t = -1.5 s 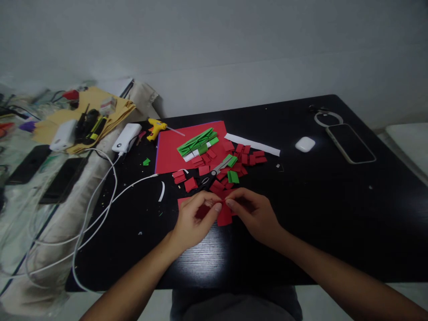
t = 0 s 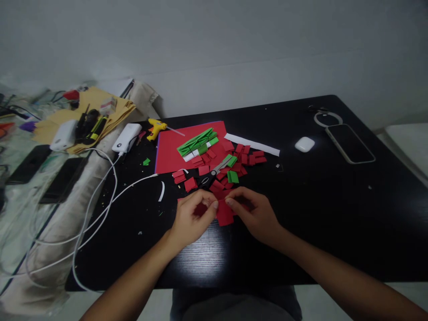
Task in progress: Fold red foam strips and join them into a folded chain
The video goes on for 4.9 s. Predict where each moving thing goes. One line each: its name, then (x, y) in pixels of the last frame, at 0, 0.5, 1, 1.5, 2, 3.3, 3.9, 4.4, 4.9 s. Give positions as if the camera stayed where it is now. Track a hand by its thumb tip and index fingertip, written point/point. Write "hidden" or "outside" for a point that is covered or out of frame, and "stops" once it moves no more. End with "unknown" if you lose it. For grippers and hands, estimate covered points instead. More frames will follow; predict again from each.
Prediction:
red foam strip: (224, 210) (224, 210) (224, 208) (223, 209) (222, 207) (223, 200) (222, 197) (220, 195) (222, 204)
left hand: (215, 202)/(216, 206) (214, 202)/(215, 205) (214, 201)/(216, 204) (214, 199)/(215, 202) (214, 199)/(216, 200) (213, 193)/(215, 193) (216, 196)/(217, 187) (214, 195)/(215, 193) (214, 195)/(214, 200)
right hand: (227, 200)/(226, 202) (227, 199)/(226, 202) (228, 198)/(227, 200) (228, 201)/(228, 202) (228, 198)/(227, 200) (231, 201)/(221, 196) (229, 196)/(222, 193) (225, 202)/(222, 195) (223, 207)/(223, 186)

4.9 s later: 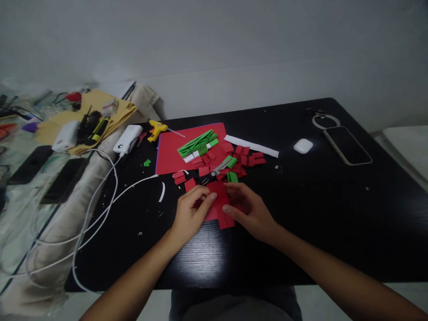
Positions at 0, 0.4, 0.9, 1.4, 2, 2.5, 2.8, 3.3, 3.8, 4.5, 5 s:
red foam strip: (221, 204) (219, 202) (217, 200) (216, 205) (220, 198) (220, 195) (222, 192) (221, 192) (221, 192) (221, 198) (222, 200)
left hand: (214, 195)/(214, 200) (212, 194)/(213, 195) (211, 191)/(212, 194) (210, 196)/(212, 195) (208, 205)/(217, 206) (218, 206)/(218, 191) (220, 206)/(220, 197) (218, 203)/(219, 197) (216, 200)/(217, 198) (218, 199)/(212, 195) (219, 199)/(215, 196)
right hand: (223, 208)/(223, 187) (219, 211)/(220, 197) (219, 215)/(221, 188) (222, 206)/(226, 190) (228, 198)/(223, 192) (226, 201)/(227, 186) (227, 200)/(229, 186) (225, 205)/(225, 194) (226, 203)/(226, 200) (224, 201)/(227, 196) (223, 200)/(227, 197)

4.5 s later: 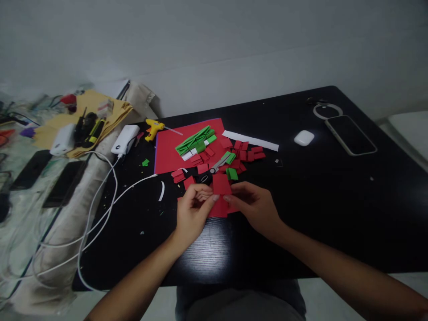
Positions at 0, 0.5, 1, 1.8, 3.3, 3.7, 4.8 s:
left hand: (217, 196)/(211, 192) (218, 196)/(215, 193) (219, 198)/(216, 195) (216, 196)/(212, 193) (222, 197)/(218, 199) stops

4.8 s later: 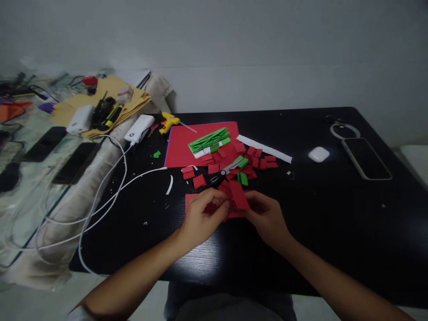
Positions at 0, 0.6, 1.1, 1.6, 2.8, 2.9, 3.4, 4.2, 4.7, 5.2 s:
left hand: (227, 202)/(229, 202) (225, 203)/(229, 199) (225, 203)/(230, 202) (229, 203)/(231, 197) (225, 205)/(229, 203) (225, 205)/(228, 205) (227, 204)/(229, 203) (231, 206)/(225, 210) stops

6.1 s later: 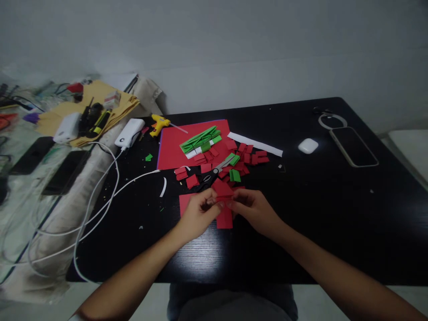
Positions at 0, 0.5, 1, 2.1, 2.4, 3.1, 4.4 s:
red foam strip: (224, 202) (225, 204) (224, 205) (225, 203) (223, 201) (223, 198) (228, 192)
right hand: (224, 203)/(230, 208) (224, 203)/(232, 207) (223, 205)/(231, 208) (222, 204)/(230, 210) (222, 205)/(226, 208) (225, 200)/(227, 198) (233, 188)/(233, 183)

